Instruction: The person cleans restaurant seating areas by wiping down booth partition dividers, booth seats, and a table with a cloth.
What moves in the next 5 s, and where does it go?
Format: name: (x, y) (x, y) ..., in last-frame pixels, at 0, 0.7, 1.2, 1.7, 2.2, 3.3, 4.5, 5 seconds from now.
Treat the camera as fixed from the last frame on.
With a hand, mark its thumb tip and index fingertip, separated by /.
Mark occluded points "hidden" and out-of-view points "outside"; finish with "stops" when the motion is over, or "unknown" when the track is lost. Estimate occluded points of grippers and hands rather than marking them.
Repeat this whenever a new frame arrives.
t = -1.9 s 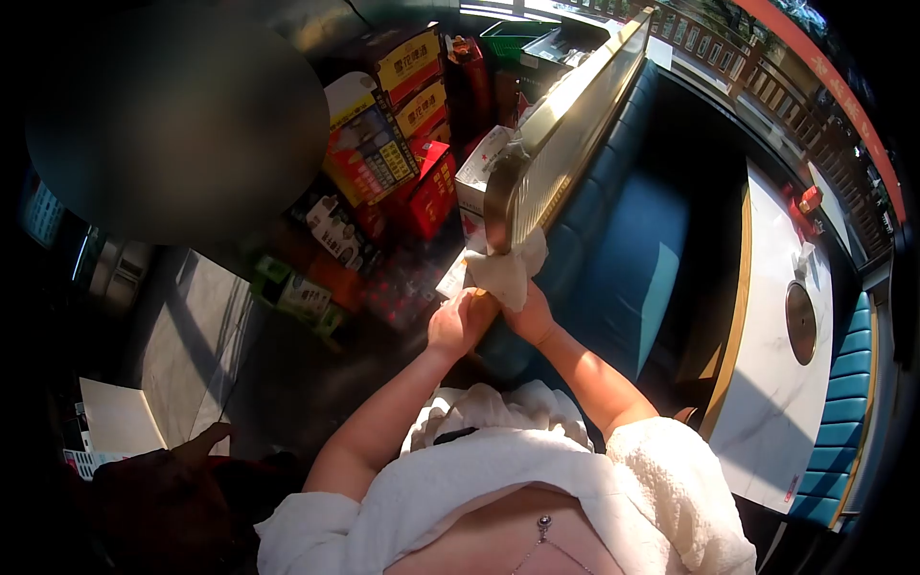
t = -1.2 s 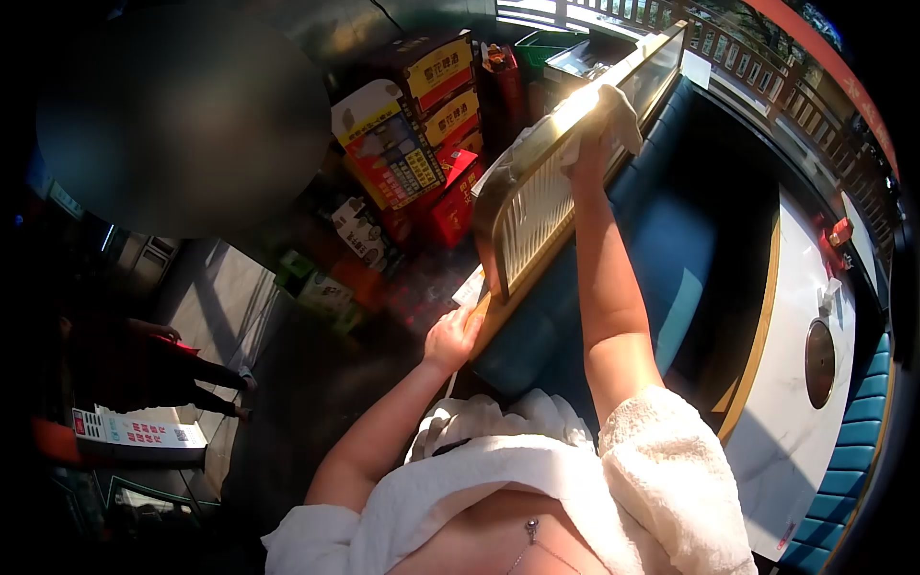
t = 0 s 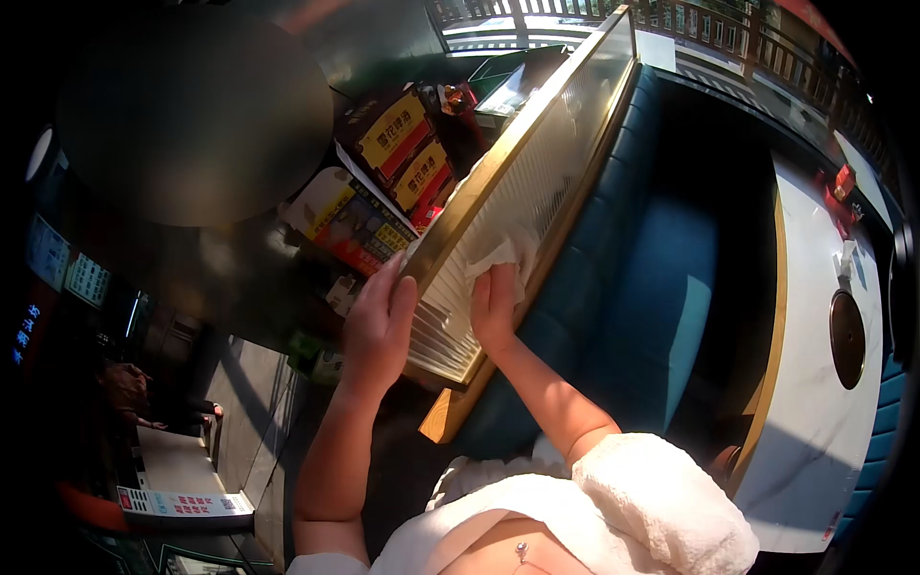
white cleaning cloth: (497, 259) (577, 201) (490, 386) (498, 376) (553, 259) (551, 195) (518, 290) (550, 277)
left hand: (406, 281)/(399, 254) (402, 280)/(404, 258) (405, 285)/(404, 264) (406, 287)/(410, 266) (404, 285)/(407, 262) (401, 283)/(401, 259) (397, 288)/(366, 245) (409, 288)/(376, 252)
right hand: (486, 260)/(494, 237) (557, 215)/(563, 204) (458, 408)/(465, 389) (466, 388)/(471, 386) (528, 253)/(533, 253) (532, 204)/(539, 183) (496, 291)/(497, 283) (528, 265)/(540, 258)

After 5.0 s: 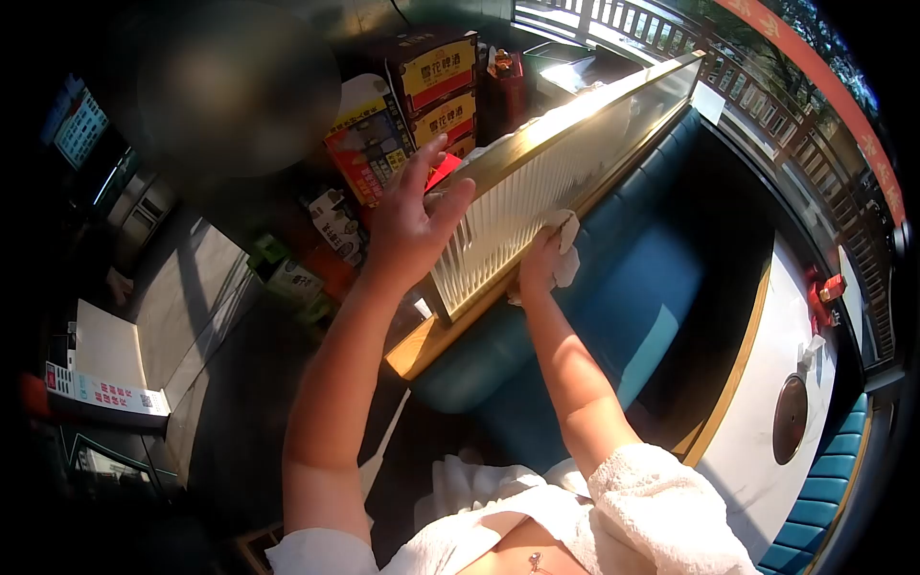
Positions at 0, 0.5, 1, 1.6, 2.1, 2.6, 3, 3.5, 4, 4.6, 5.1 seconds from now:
white cleaning cloth: (562, 247) (626, 175) (641, 166) (641, 163) (685, 117) (689, 108) (688, 115) (685, 124) (689, 117) (689, 135) (691, 122)
left hand: (470, 185)/(442, 142) (511, 137)/(476, 155) (488, 141)/(452, 145) (467, 147)/(428, 151) (635, 57)/(611, 44) (627, 60)/(601, 52) (632, 61)/(605, 55) (628, 60)/(601, 57) (621, 60)/(593, 55) (606, 61)/(586, 55) (619, 60)/(601, 56)
right hand: (547, 227)/(556, 226) (622, 152)/(625, 154) (633, 144)/(639, 146) (633, 140)/(634, 145) (679, 103)/(681, 104) (688, 97)/(687, 97) (694, 84)/(689, 84) (679, 90)/(676, 92) (691, 93)/(692, 89) (699, 114)/(698, 108) (679, 102)/(681, 100)

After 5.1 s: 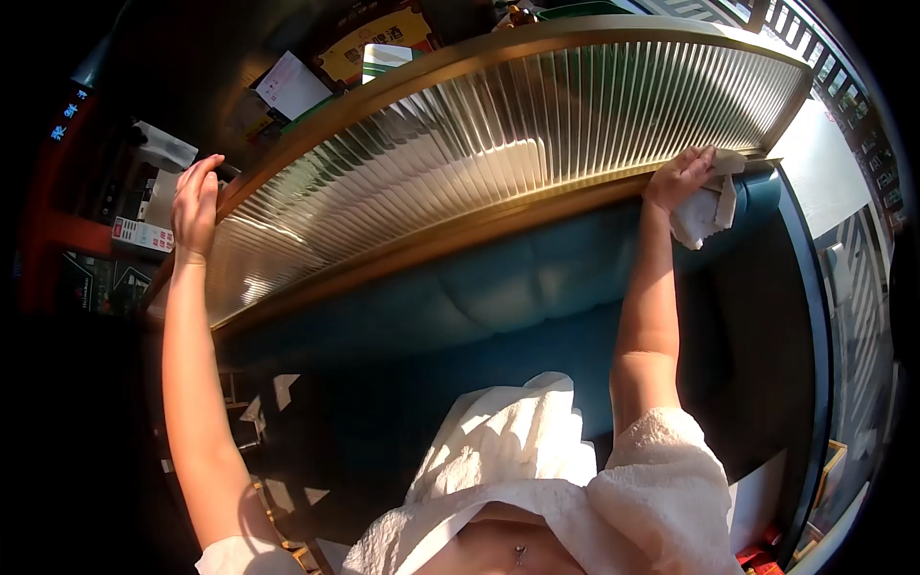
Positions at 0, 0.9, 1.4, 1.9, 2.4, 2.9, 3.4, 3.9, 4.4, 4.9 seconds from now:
white cleaning cloth: (706, 204) (500, 159) (584, 109) (721, 105) (764, 130) (778, 111) (784, 66) (770, 120) (801, 67) (515, 78)
left hand: (210, 174)/(218, 159) (219, 173)/(218, 157) (215, 172)/(218, 158) (360, 64)/(354, 62) (356, 64)/(355, 71) (358, 67)/(352, 73) (362, 63)/(355, 68) (357, 61)/(351, 67) (356, 61)/(349, 74) (393, 210)/(356, 163)
right hand: (691, 149)/(710, 147) (488, 124)/(530, 91) (604, 55)/(654, 53) (710, 58)/(744, 64) (771, 113)/(783, 106) (788, 72)/(815, 92) (758, 19)/(766, 4) (798, 88)/(785, 88) (798, 48)/(787, 39) (365, 104)/(337, 55)

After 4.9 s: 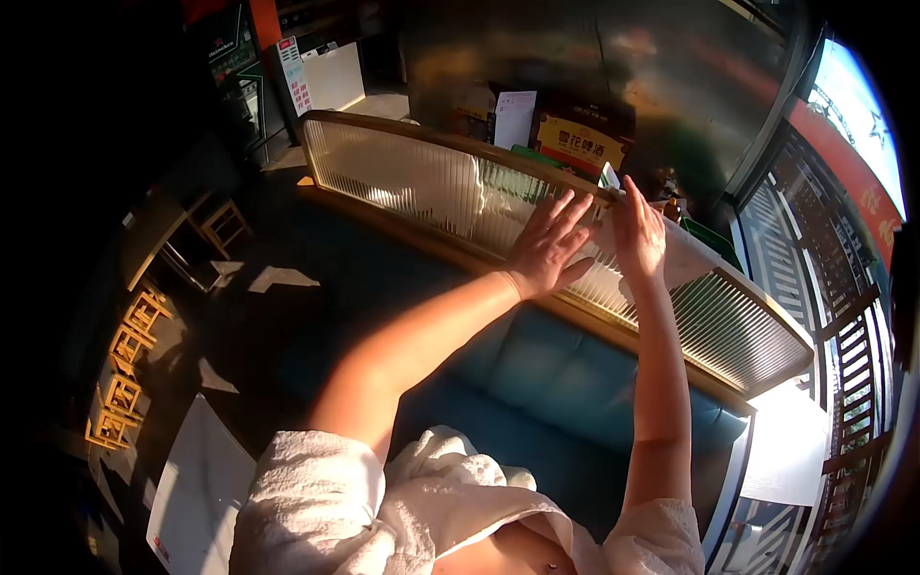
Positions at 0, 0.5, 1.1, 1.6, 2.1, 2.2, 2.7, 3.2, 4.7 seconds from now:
white cleaning cloth: (673, 256) (466, 161) (323, 125) (406, 146) (702, 309) (733, 334) (710, 366) (466, 238) (658, 382)
left hand: (585, 256)/(598, 226) (342, 394)/(338, 382) (304, 396)/(299, 386) (336, 399)/(335, 388) (396, 423)/(398, 411) (406, 434)/(407, 422) (391, 443)/(391, 434) (309, 387)/(309, 384) (460, 364)/(464, 360)
right hand: (618, 209)/(629, 180) (432, 143)/(444, 125) (303, 140)/(293, 126) (393, 171)/(384, 160) (688, 299)/(709, 288) (732, 323)/(751, 322) (724, 350)/(727, 354) (439, 214)/(462, 206) (652, 363)/(655, 362)

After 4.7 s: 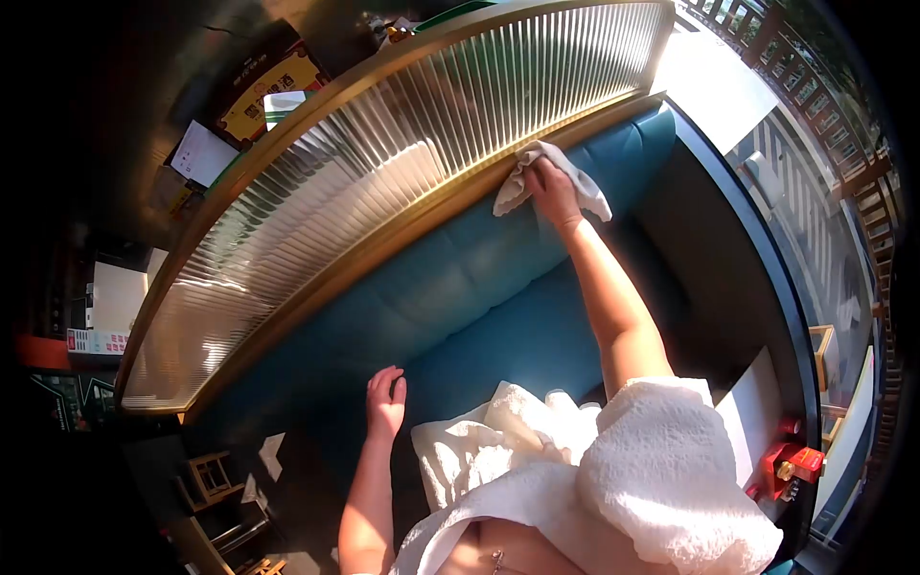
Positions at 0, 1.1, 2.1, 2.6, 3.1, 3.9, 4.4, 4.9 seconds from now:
white cleaning cloth: (553, 178) (560, 243) (633, 214) (669, 164) (667, 163) (611, 258) (669, 297) (644, 247)
left hand: (400, 381)/(399, 373) (531, 219)/(537, 186) (533, 213)/(540, 182) (530, 215)/(536, 184) (525, 213)/(533, 181) stops
right hand: (527, 172)/(529, 166) (556, 240)/(547, 237) (631, 204)/(633, 199) (659, 152)/(658, 148) (659, 135)/(663, 129) (603, 247)/(608, 243) (675, 283)/(678, 283) (626, 228)/(629, 230)

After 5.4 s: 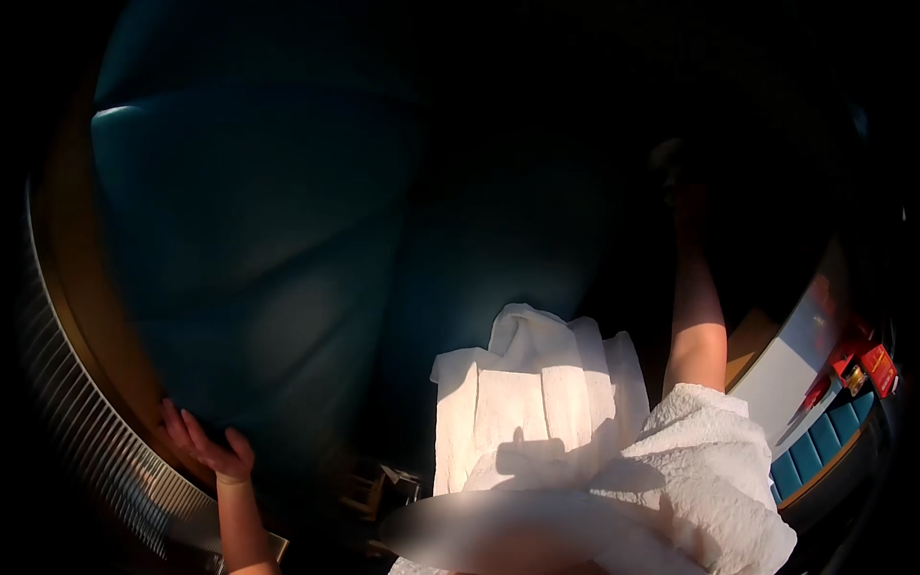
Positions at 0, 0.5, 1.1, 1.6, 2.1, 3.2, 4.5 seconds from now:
white cleaning cloth: (668, 164) (613, 336) (457, 217) (531, 213) (587, 317) (411, 370) (576, 328)
left hand: (223, 430)/(182, 409) (220, 431)/(181, 413) (225, 426)/(191, 409) (227, 430)/(194, 414) (229, 434)/(197, 423) (266, 485)/(257, 492) (268, 489)/(250, 481)
right hand: (684, 161)/(683, 155) (630, 261)/(639, 245) (434, 249)/(425, 230) (490, 223)/(501, 203) (619, 296)/(613, 289) (408, 392)/(398, 383) (585, 310)/(595, 303)

